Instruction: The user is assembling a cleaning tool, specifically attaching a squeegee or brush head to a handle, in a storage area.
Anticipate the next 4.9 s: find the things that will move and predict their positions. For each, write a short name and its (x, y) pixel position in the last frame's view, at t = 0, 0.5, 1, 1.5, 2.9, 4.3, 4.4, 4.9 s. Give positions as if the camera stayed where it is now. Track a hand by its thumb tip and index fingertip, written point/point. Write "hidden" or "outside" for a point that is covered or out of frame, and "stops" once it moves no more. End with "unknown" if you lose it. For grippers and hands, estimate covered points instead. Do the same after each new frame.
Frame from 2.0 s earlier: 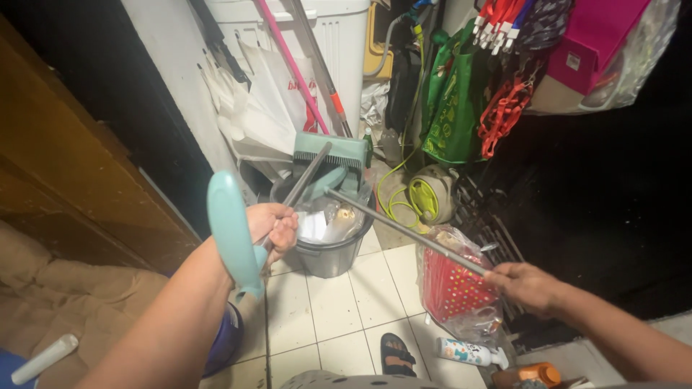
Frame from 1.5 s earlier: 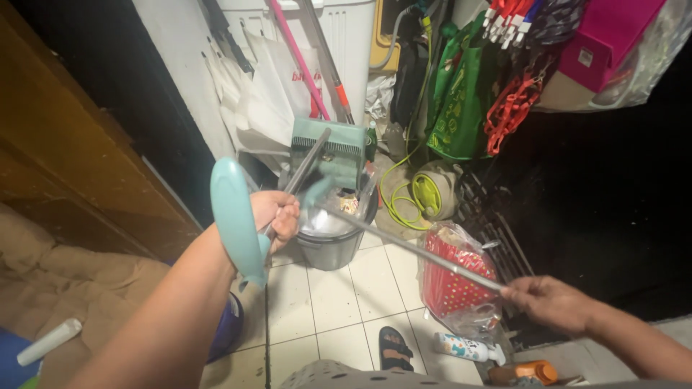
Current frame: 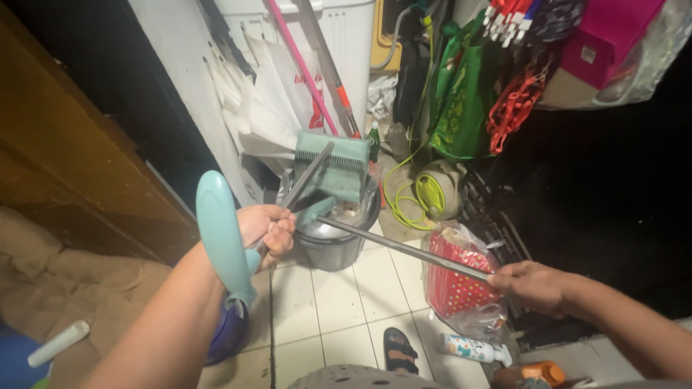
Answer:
teal long-handled dustpan: (305, 177) (311, 179) (305, 173) (306, 160) (308, 168) (309, 173) (310, 172) (307, 163)
teal broom with metal handle: (400, 247) (402, 234) (419, 237) (433, 259) (421, 237) (411, 235) (405, 239) (401, 254)
left hand: (289, 215)/(287, 218) (290, 215)/(289, 219) (289, 210)/(285, 214) (285, 194)/(284, 200) (295, 200)/(293, 204) (304, 211)/(295, 217) (304, 211)/(296, 217) (297, 206)/(288, 211)
right hand: (490, 280)/(493, 290) (483, 268)/(489, 281) (524, 275)/(539, 292) (541, 293)/(550, 308) (520, 276)/(523, 288) (509, 267)/(517, 281) (495, 268)/(503, 285) (483, 279)/(496, 299)

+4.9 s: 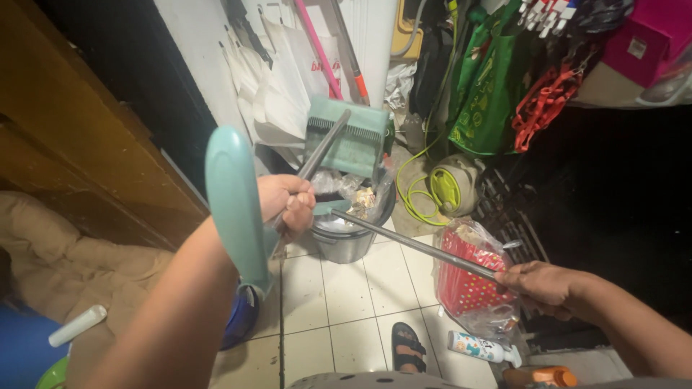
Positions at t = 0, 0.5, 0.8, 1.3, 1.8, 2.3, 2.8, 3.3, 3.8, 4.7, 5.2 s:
teal long-handled dustpan: (322, 148) (329, 151) (332, 153) (334, 158) (337, 148) (338, 147) (340, 158) (340, 158) (345, 142) (348, 168) (341, 157)
teal broom with metal handle: (414, 244) (435, 237) (435, 232) (411, 236) (410, 242) (432, 228) (434, 228) (418, 239) (415, 242) (431, 240) (435, 243)
left hand: (310, 193)/(301, 197) (322, 192)/(313, 196) (324, 191)/(314, 200) (324, 198)/(314, 205) (326, 191)/(315, 198) (330, 185)/(321, 194) (330, 190)/(323, 199) (327, 191)/(319, 200) (333, 184)/(325, 191) (333, 204)/(326, 211) (323, 200)/(322, 208)
right hand: (499, 274)/(511, 295) (550, 269)/(558, 283) (555, 265)/(564, 279) (495, 270)/(502, 291) (490, 276)/(493, 292) (540, 260)/(548, 276) (553, 257)/(563, 273) (501, 267)/(509, 288) (500, 273)/(506, 292) (532, 269)/(541, 280) (551, 267)/(566, 280)

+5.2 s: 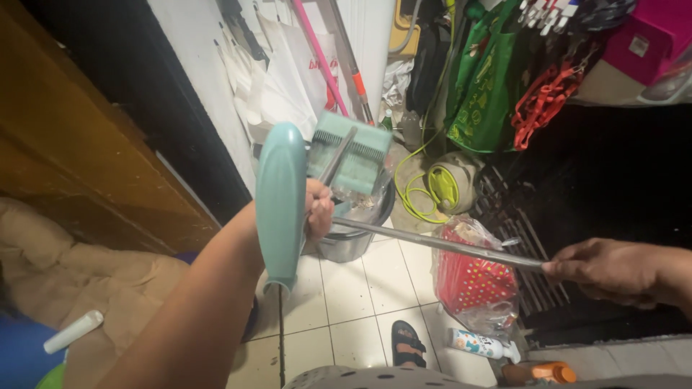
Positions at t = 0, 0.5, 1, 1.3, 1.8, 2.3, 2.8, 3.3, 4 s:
teal long-handled dustpan: (337, 158) (346, 147) (340, 171) (339, 175) (340, 170) (343, 149) (342, 144) (332, 148) (333, 137)
teal broom with metal handle: (432, 242) (435, 235) (426, 237) (436, 224) (440, 236) (439, 250) (438, 245) (419, 228) (439, 235)
left hand: (320, 200)/(319, 209) (335, 189)/(326, 194) (326, 202)/(319, 211) (323, 210)/(321, 212) (325, 205)/(324, 205) (331, 187)/(325, 193) (327, 180)/(321, 189) (320, 181)/(314, 192) (320, 175)/(313, 184)
right hand: (548, 265)/(564, 277) (554, 261)/(566, 275) (522, 263)/(536, 279) (562, 256)/(568, 262) (566, 265)/(573, 271) (562, 275)/(573, 282) (563, 270)/(569, 277) (501, 259)/(506, 273) (551, 272)/(563, 286)

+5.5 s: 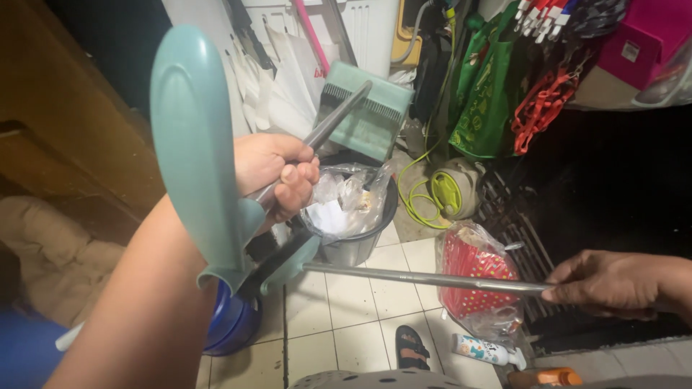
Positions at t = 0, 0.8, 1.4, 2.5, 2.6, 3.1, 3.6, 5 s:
teal long-handled dustpan: (330, 122) (309, 140) (391, 190) (370, 272) (359, 280) (324, 315) (298, 308) (318, 282)
teal broom with metal handle: (416, 278) (384, 311) (469, 303) (489, 305) (483, 304) (446, 294) (432, 295) (333, 275)
left hand: (310, 157)/(305, 167) (281, 187)/(263, 204) (351, 208)/(358, 222) (343, 257)/(333, 263) (329, 272)/(323, 275) (281, 289)/(281, 298) (279, 283)/(280, 286) (319, 253)/(322, 256)
right hand: (551, 297)/(553, 296) (485, 313)/(491, 316) (582, 324)/(590, 327) (556, 317)/(570, 328) (546, 316)/(557, 326) (501, 305)/(504, 310) (473, 312)/(478, 316) (334, 260)/(341, 265)

